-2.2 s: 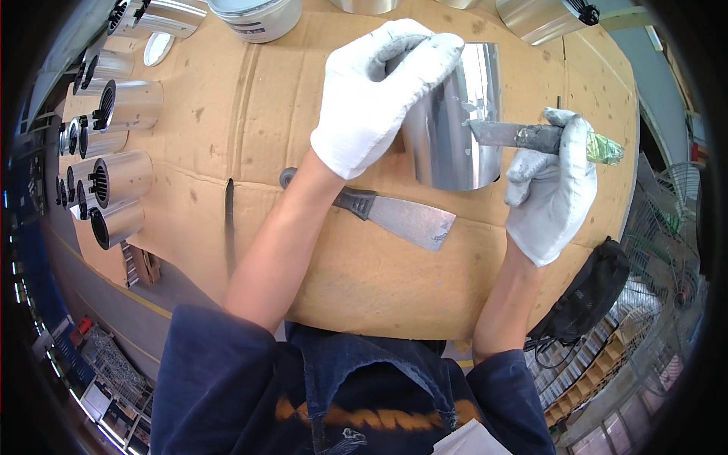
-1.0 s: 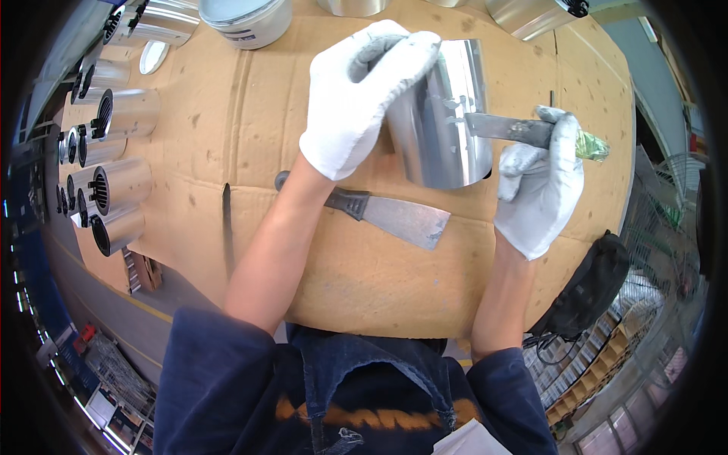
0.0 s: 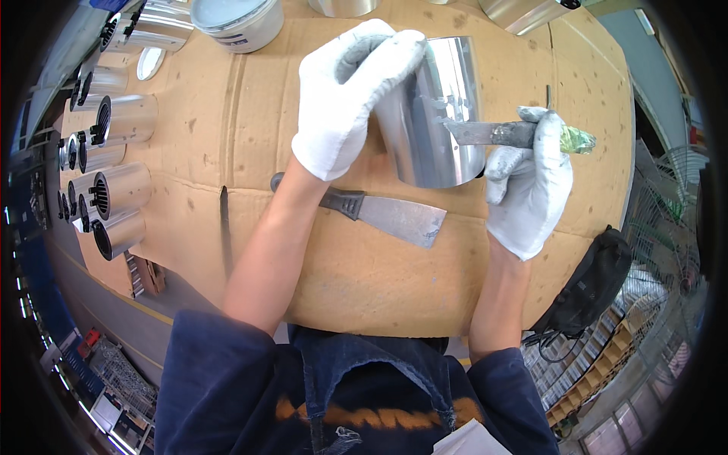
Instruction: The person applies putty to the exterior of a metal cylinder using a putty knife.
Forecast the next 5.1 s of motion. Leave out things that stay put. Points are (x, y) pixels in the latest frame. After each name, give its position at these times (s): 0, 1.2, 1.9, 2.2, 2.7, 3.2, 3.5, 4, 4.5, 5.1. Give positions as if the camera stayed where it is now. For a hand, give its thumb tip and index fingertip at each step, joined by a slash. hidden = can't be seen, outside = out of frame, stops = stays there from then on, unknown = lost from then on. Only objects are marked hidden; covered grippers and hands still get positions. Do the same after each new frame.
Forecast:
shiny metal cylinder: (431, 114) (426, 116) (428, 116) (415, 116) (406, 123) (412, 124) (420, 125) (416, 120) (421, 113) (399, 112)
narrow putty knife with green handle: (521, 135) (532, 128) (523, 124) (562, 151) (531, 219) (513, 259) (497, 256) (488, 257) (559, 233) (561, 218)
left hand: (411, 54)/(419, 49) (327, 28)/(409, 66) (388, 51)/(407, 56) (351, 44)/(401, 56) (328, 46)/(387, 69) (342, 35)/(382, 67) (363, 35)/(414, 44) (356, 27)/(416, 37) (362, 51)/(386, 24) (374, 24)/(388, 30)
right hand: (558, 125)/(524, 112) (568, 116)/(529, 100) (565, 116)/(526, 103) (593, 156)/(566, 130) (553, 216)/(547, 198) (529, 258)/(514, 242) (501, 257)/(494, 242) (500, 254)/(488, 240) (585, 247)/(573, 220) (589, 235)/(576, 204)

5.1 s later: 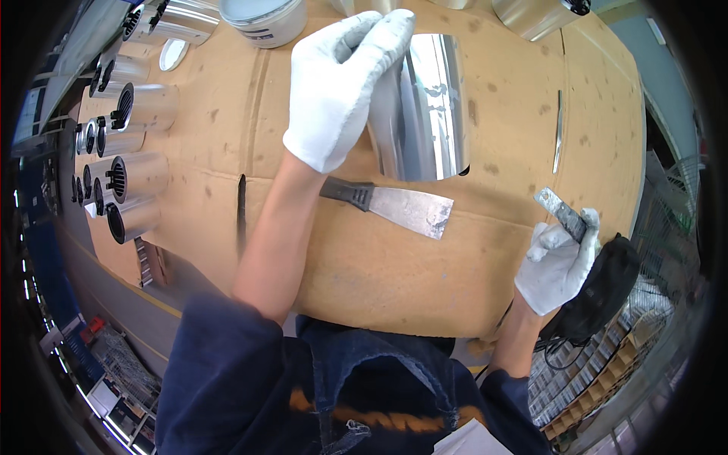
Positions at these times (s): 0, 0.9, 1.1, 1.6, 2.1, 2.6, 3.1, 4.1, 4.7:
shiny metal cylinder: (417, 108) (433, 117) (435, 116) (434, 112) (445, 107) (459, 113) (458, 116) (459, 119) (462, 121)
narrow putty knife with green handle: (570, 220) (576, 205) (577, 207) (576, 207) (576, 199) (585, 137) (565, 147) (550, 145) (581, 159)
left hand: (396, 25)/(408, 32) (416, 60)/(428, 54) (433, 95)/(426, 57) (436, 95)/(423, 61) (413, 37)/(432, 35) (477, 91)/(456, 54) (469, 68)/(462, 54) (471, 62)/(469, 52) (470, 64)/(468, 56)
right hand: (597, 238)/(585, 207) (600, 229)/(590, 193) (600, 229)/(590, 195) (598, 227)/(588, 195) (599, 224)/(588, 189) (611, 169)/(594, 129) (601, 166)/(577, 131) (585, 159)/(565, 131) (614, 162)/(593, 140)

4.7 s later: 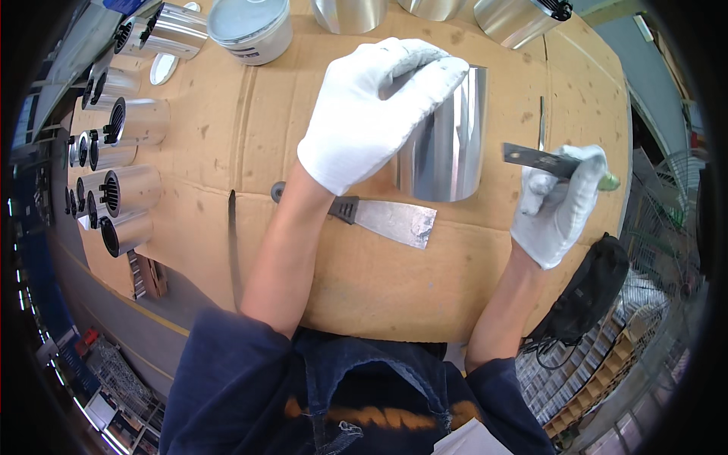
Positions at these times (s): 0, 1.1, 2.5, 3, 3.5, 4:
narrow putty knife with green handle: (560, 165) (521, 146) (521, 144) (525, 145) (525, 146) (559, 172)
right hand: (593, 165)/(571, 144) (549, 128)/(525, 127) (556, 129)/(527, 123) (558, 130)/(533, 127) (550, 129)/(530, 127) (587, 170)/(565, 159)

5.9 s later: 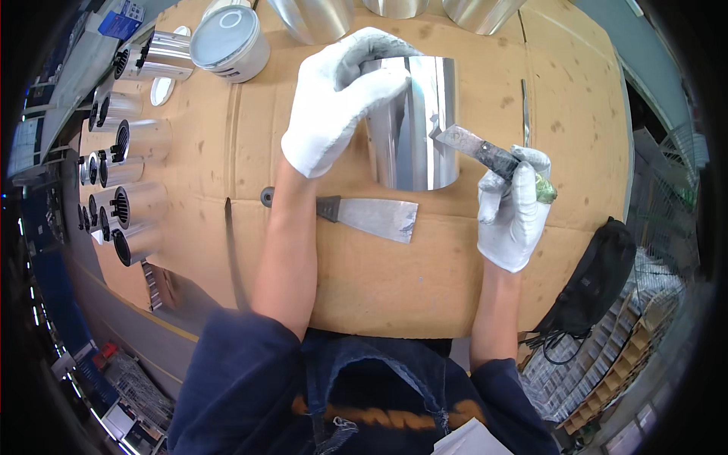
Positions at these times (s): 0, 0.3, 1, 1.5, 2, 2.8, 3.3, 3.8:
narrow putty knife with green handle: (498, 160) (493, 160) (494, 159) (499, 162) (516, 162) (517, 214) (471, 244) (467, 246)
left hand: (401, 77)/(409, 56) (406, 80)/(414, 57) (409, 78)/(414, 62) (411, 77)/(417, 57) (419, 73)/(419, 58) (387, 50)/(409, 47) (405, 65)/(409, 50) (405, 65)/(409, 50)
right hand: (527, 168)/(519, 150) (518, 166)/(509, 151) (517, 164)/(511, 150) (519, 166)/(514, 152) (540, 167)/(533, 152) (531, 222)/(530, 197) (468, 249)/(473, 231) (466, 250)/(471, 234)

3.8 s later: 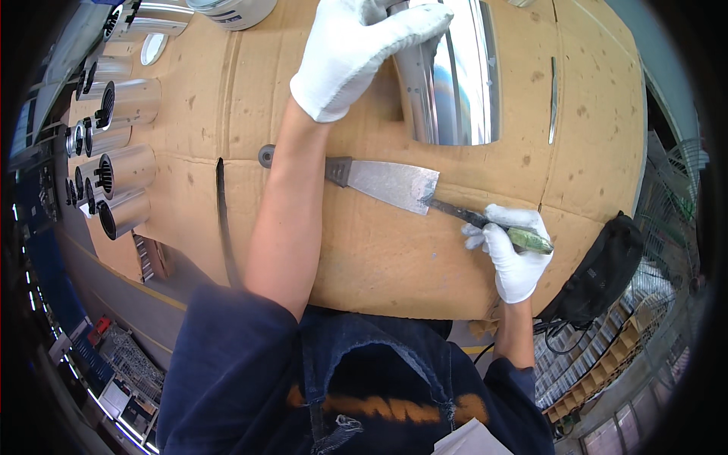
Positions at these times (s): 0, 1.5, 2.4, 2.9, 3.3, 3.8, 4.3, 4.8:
shiny metal cylinder: (448, 72) (467, 93) stops
narrow putty knife with green handle: (488, 224) (621, 114) (573, 90) (594, 98) (578, 97) stops
left hand: (449, 13)/(450, 0) (467, 72)/(463, 42) (483, 95)/(470, 49) (482, 96)/(469, 49) (482, 94)/(468, 50) (488, 96)/(472, 50) stops
right hand: (486, 228)/(493, 211) (651, 146)/(631, 100) (597, 101)/(576, 69) (612, 110)/(599, 80) (610, 88)/(583, 77) (600, 82)/(574, 68) (598, 82)/(575, 71) (596, 85)/(575, 75)

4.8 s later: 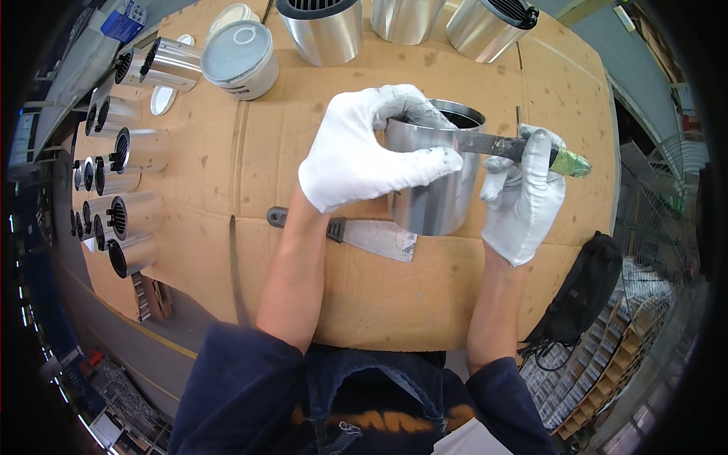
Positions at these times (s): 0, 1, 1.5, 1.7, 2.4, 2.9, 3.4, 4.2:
shiny metal cylinder: (435, 167) (413, 170) (414, 170) (413, 170) (413, 171) (423, 169) (400, 148) (418, 151)
narrow putty knife with green handle: (522, 150) (548, 178) (520, 163) (507, 153) (501, 153) (535, 158) (544, 218) (502, 233)
left hand: (445, 165)/(435, 131) (397, 162)/(377, 129) (401, 164)/(385, 131) (400, 165)/(388, 133) (399, 166)/(389, 137) (433, 158)/(414, 128) (418, 109)/(404, 93) (421, 69)/(412, 94)
right hand: (541, 136)/(524, 129) (574, 175)/(552, 159) (545, 150)/(517, 141) (531, 138)/(500, 130) (523, 136)/(498, 130) (556, 150)/(530, 140) (550, 222)/(551, 201) (471, 229)/(510, 219)

